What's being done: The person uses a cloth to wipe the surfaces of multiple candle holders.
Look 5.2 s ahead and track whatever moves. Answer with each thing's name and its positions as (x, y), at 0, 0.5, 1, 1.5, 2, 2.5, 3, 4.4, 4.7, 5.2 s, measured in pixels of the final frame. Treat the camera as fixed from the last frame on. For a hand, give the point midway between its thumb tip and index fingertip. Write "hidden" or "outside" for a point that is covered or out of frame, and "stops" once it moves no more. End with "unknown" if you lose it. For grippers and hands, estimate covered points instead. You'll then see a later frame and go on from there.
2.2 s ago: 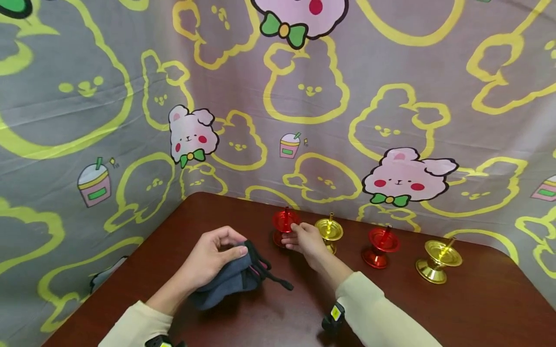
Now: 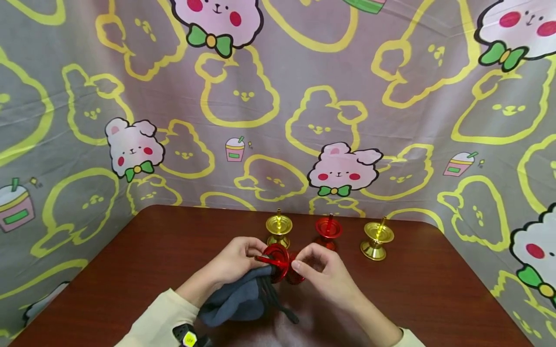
dark blue-gray cloth: (242, 298) (244, 301) (248, 292) (253, 284) (245, 301) (243, 296) (242, 293) (238, 294) (234, 301) (242, 307)
red candle holder: (281, 264) (283, 262) (282, 263) (282, 276) (285, 282) (281, 259) (277, 264) (272, 263) (272, 264) (282, 279)
left hand: (268, 260) (268, 258) (260, 264) (261, 262) (271, 271) (262, 257) (256, 258) (252, 258) (251, 263) (260, 274)
right hand: (291, 268) (284, 266) (282, 268) (283, 284) (288, 282) (295, 261) (287, 268) (284, 268) (287, 264) (294, 277)

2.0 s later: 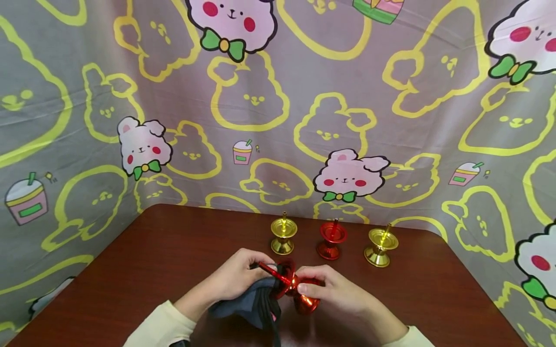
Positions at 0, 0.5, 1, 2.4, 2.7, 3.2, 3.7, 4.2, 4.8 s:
red candle holder: (292, 284) (288, 262) (285, 266) (280, 265) (281, 266) (290, 281) (296, 278) (293, 266) (292, 279)
left hand: (278, 273) (269, 259) (263, 260) (259, 260) (258, 265) (267, 276) (269, 272) (269, 268) (268, 275)
right hand: (294, 285) (301, 264) (294, 271) (290, 270) (294, 267) (300, 280) (307, 269) (305, 258) (298, 278)

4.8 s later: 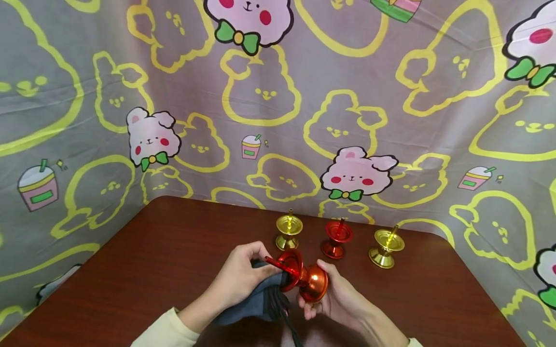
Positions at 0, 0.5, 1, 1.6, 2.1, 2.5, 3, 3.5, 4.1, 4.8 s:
dark blue-gray cloth: (257, 303) (253, 296) (270, 290) (275, 289) (272, 291) (272, 292) (273, 293) (271, 285) (269, 289) (271, 291)
red candle holder: (300, 276) (305, 253) (302, 253) (297, 254) (301, 262) (298, 258) (297, 256) (297, 255) (289, 257) (289, 254)
left hand: (276, 270) (269, 255) (278, 250) (287, 252) (282, 253) (282, 249) (285, 251) (276, 250) (272, 250) (283, 252)
right hand: (306, 275) (318, 258) (309, 266) (297, 265) (289, 266) (294, 261) (293, 259) (294, 257) (288, 258) (289, 254)

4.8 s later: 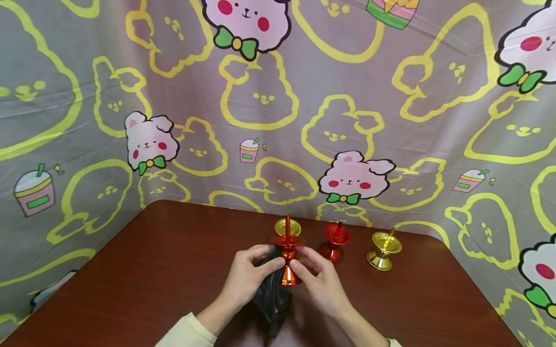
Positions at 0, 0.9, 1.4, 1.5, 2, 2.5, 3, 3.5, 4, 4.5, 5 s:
red candle holder: (288, 256) (289, 252) (283, 248) (283, 248) (283, 248) (283, 245) (281, 248) stops
right hand: (289, 257) (290, 266) (289, 259) (289, 259) (292, 255) (290, 257) (287, 260) (294, 257) (285, 267) (287, 264) (288, 258)

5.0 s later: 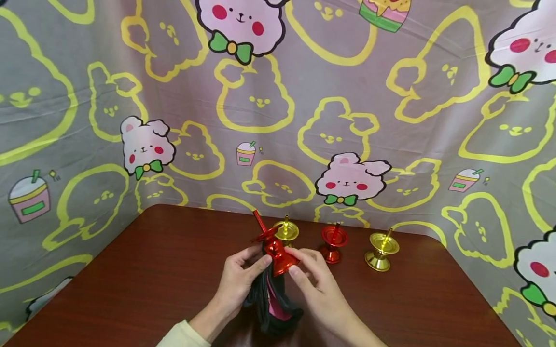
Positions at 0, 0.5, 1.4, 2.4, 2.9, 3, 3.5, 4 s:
dark blue-gray cloth: (270, 299) (269, 299) (266, 309) stops
right hand: (286, 260) (279, 274) (291, 261) (289, 269) (288, 265) (288, 268) (282, 277) (285, 272)

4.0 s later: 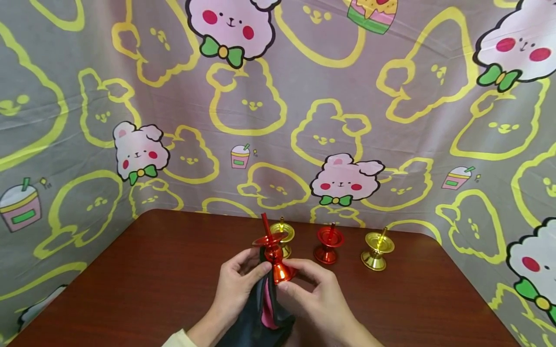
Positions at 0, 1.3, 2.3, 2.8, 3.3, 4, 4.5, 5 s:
dark blue-gray cloth: (261, 311) (262, 311) (249, 311) (239, 312) (235, 316) (235, 318) (241, 318) (247, 319)
red candle holder: (274, 254) (280, 260) (265, 247) (236, 236) (238, 236) (239, 241) stops
left hand: (269, 257) (270, 260) (243, 274) (217, 283) (212, 297) (214, 305) (229, 295) (241, 300)
right hand: (280, 274) (284, 268) (261, 243) (235, 234) (239, 235) (240, 241) (245, 244) (282, 276)

